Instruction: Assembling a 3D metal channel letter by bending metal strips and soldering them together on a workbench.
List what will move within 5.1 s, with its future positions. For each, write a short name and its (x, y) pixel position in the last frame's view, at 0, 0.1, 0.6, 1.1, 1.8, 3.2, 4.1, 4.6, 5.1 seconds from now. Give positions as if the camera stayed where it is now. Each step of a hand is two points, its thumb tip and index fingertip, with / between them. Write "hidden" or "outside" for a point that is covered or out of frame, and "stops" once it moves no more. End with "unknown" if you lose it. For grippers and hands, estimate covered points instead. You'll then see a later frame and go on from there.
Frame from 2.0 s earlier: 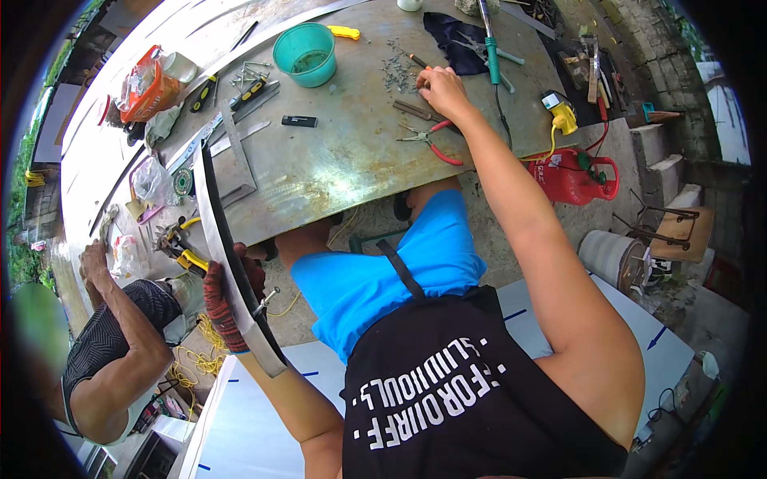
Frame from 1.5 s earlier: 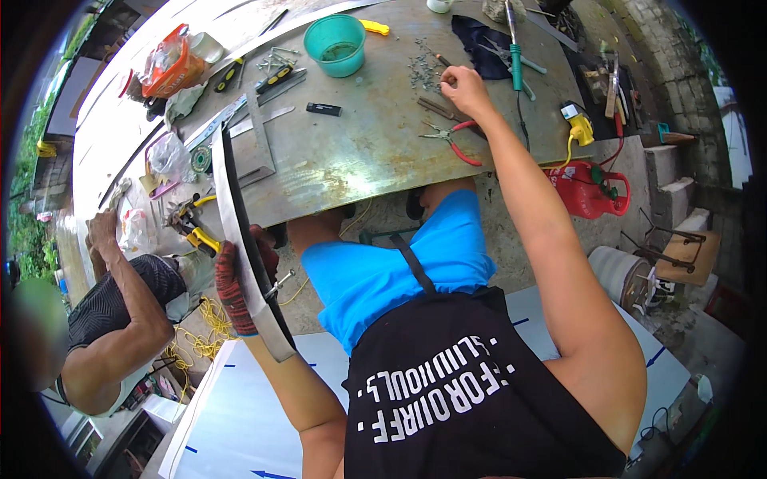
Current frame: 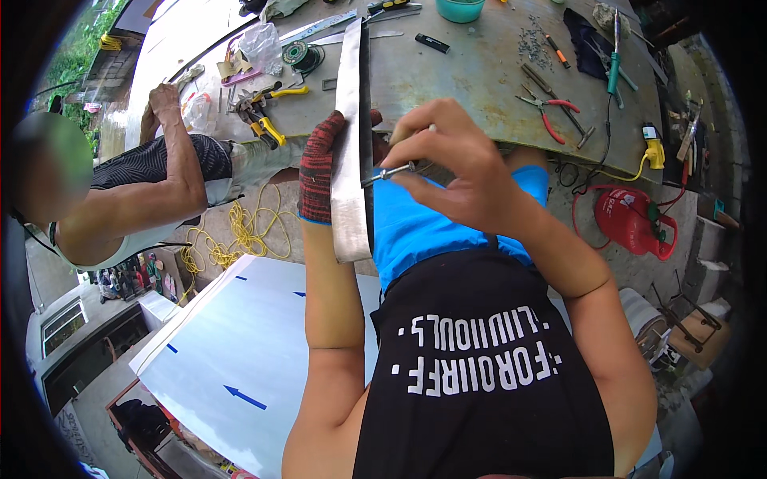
curved metal channel letter with bolt: (351, 141) (352, 139) (342, 123) (325, 117) (331, 121) (329, 123) (343, 123) (357, 126) (359, 130)
left hand: (335, 112)/(371, 114) (335, 110)/(372, 116) (320, 104)/(359, 109) (306, 108)/(340, 106) (307, 108)/(345, 110) (310, 107)/(347, 113) (324, 100)/(361, 104) (338, 103)/(367, 101) (339, 106)/(371, 104)
right hand: (408, 177)/(403, 166) (440, 157)/(442, 140) (572, 67)/(573, 63) (545, 69)/(543, 65) (537, 67)/(540, 63) (534, 64)/(537, 61) (526, 64)/(522, 57) (398, 174)/(392, 168) (396, 184)/(388, 176)

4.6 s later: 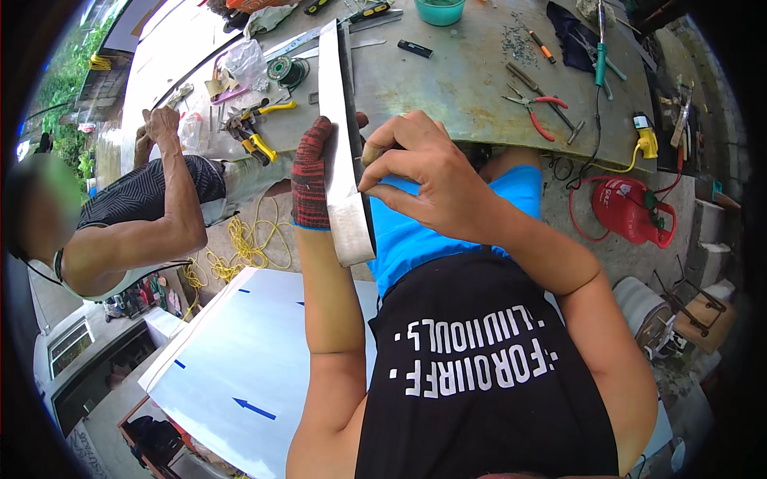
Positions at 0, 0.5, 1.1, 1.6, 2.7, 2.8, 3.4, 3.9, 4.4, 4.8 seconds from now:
curved metal channel letter with bolt: (342, 141) (344, 146) (343, 143) (347, 140) (341, 142) (334, 139) (306, 133) (308, 110) (303, 103) (302, 103)
left hand: (321, 121)/(351, 116) (322, 124)/(354, 119) (322, 118)/(358, 116) (329, 112)/(365, 114) (319, 117)/(360, 120) (312, 118)/(353, 122) (282, 124)/(328, 126) (285, 101)/(324, 105) (281, 90)/(321, 93) (277, 92)/(322, 97)
right hand: (382, 191)/(375, 186) (380, 201)/(372, 194) (388, 201)/(373, 188) (404, 200)/(397, 195) (428, 170)/(419, 165) (462, 131)/(454, 121) (538, 10)/(541, 9) outside outside outside

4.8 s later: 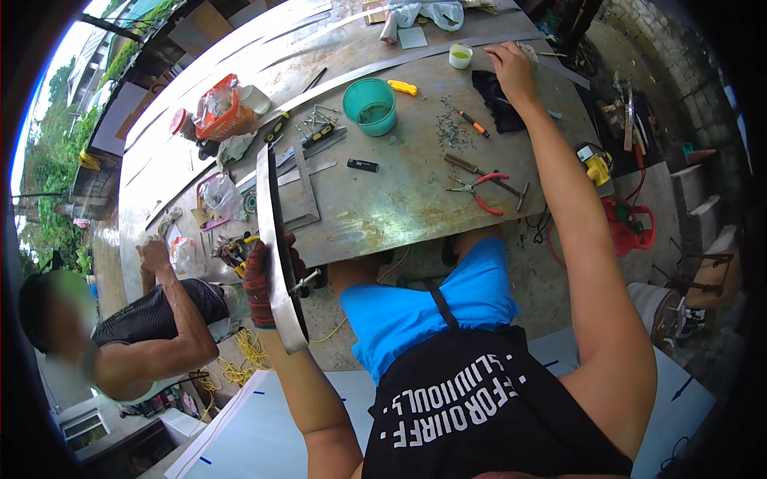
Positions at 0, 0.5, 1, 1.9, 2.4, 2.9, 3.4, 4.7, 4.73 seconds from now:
curved metal channel letter with bolt: (274, 249) (271, 233) (266, 245) (263, 248) (264, 248) (258, 236) (250, 230) (250, 242) (249, 240)
green-handled soldering iron: (530, 97) (530, 97) (530, 97) (530, 97) (530, 97) (530, 97) (530, 97) (546, 85) (542, 88)
thin metal applicator strip: (478, 47) (393, 197) (337, 312) (326, 315) (327, 305) (444, 76) hidden hidden hidden
left hand: (253, 243)/(289, 240) (247, 215)/(284, 211) (239, 224)/(272, 210) (235, 225)/(269, 211) (232, 224)/(271, 212) (232, 225)/(273, 220) (236, 232)/(269, 230) (229, 231)/(264, 225) (229, 229)/(263, 223)
right hand: (491, 53)/(488, 49) (486, 191)/(470, 186) (413, 289)/(391, 297) (395, 291)/(377, 293) (401, 273)/(383, 278) (514, 94)/(504, 80) (487, 54)/(486, 53) (559, 109)/(562, 94) (559, 116)/(560, 97)

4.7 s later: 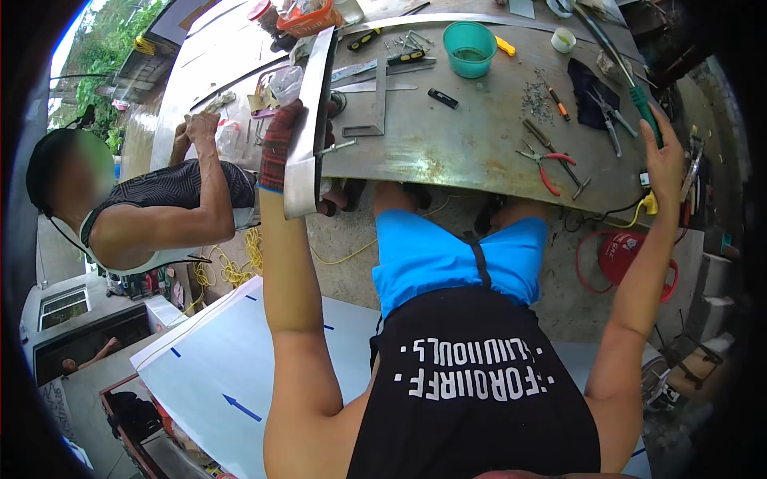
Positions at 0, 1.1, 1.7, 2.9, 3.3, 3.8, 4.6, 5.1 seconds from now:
curved metal channel letter with bolt: (309, 121) (301, 128) (297, 132) (303, 124) (302, 125) (307, 121) stops
green-handled soldering iron: (636, 92) (475, 151) (465, 150) (468, 151) (475, 128) (483, 144) stops
left hand: (293, 103)/(330, 109) (283, 100)/(318, 98) (280, 102)/(319, 101) (282, 91)/(326, 92) (292, 88)/(336, 95) (296, 91)/(336, 101) (294, 87)/(328, 92) (295, 89)/(329, 90)
right hand: (644, 123)/(648, 108) (562, 178)/(521, 133) (557, 174)/(512, 131) (549, 196)/(530, 134) (608, 188)/(600, 138) (577, 193)/(565, 138) (542, 183)/(517, 124) unknown

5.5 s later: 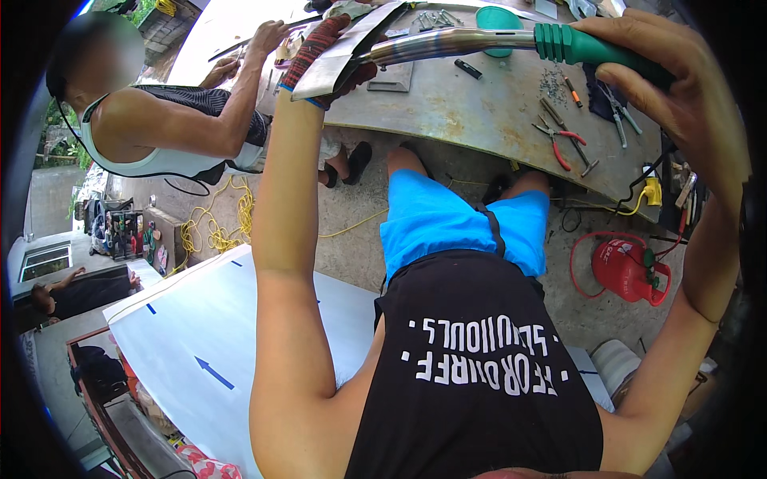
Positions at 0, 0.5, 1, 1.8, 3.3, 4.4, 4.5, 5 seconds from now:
left hand: (336, 15)/(367, 25) (344, 17)/(364, 30) (335, 17)/(360, 24) (340, 18)/(368, 31) (346, 16)/(370, 28) (358, 27)/(378, 30) (353, 19)/(381, 30) (350, 16)/(377, 31)

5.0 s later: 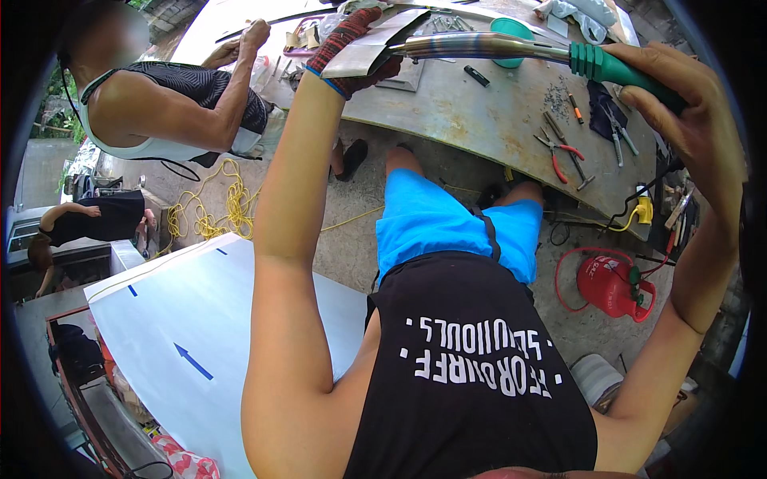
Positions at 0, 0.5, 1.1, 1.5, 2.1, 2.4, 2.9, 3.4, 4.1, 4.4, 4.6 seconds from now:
curved metal channel letter with bolt: (373, 44) (373, 44) (374, 44) (372, 44) (371, 44) (371, 44) (370, 46) (370, 45) (362, 52) (398, 70) (405, 80)
green-handled soldering iron: (570, 57) (569, 57) (569, 57) (570, 54) (559, 54) (561, 55) (567, 55) (566, 58) (609, 62) hidden hidden
left hand: (373, 8)/(396, 27) (373, 9)/(394, 27) (376, 11)/(395, 35) (373, 10)/(393, 29) (370, 10)/(394, 24) (373, 15)/(389, 26) (371, 14)/(388, 30) (373, 15)/(393, 32) (363, 21)/(396, 32) (380, 40)/(416, 42) (388, 54)/(421, 59)
right hand: (604, 81)/(585, 34) (621, 94)/(605, 49) (621, 94)/(600, 45) (618, 89)/(596, 39) (618, 88)/(600, 41) (609, 81)/(590, 36) (620, 90)/(605, 51) (621, 91)/(606, 52) (661, 104)/(644, 66) unknown

